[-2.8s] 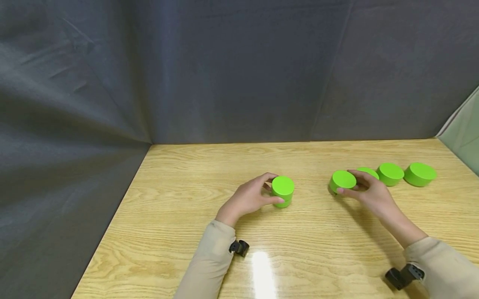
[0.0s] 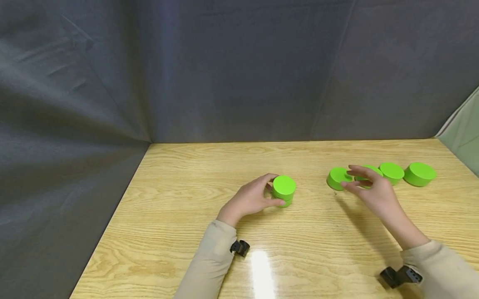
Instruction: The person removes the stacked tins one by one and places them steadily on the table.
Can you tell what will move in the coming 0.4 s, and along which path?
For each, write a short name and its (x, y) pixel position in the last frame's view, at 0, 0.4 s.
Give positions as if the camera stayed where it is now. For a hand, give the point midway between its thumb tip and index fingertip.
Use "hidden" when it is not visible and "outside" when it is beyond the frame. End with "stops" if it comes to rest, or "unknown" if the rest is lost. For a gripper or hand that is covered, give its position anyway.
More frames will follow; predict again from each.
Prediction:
right hand: (350, 174) (341, 177)

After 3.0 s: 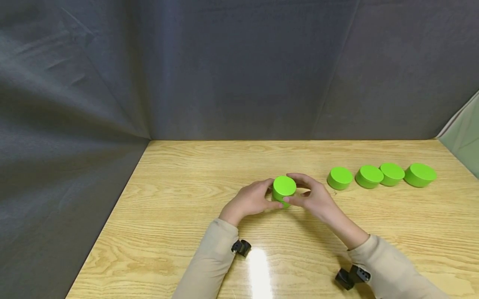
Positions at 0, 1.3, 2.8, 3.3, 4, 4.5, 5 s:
round green tin: (284, 188) (293, 182) (314, 186) (316, 189) (321, 190) (319, 186) (317, 181)
right hand: (291, 185) (301, 179) (320, 184) (322, 188) (327, 190) (330, 187) (330, 183)

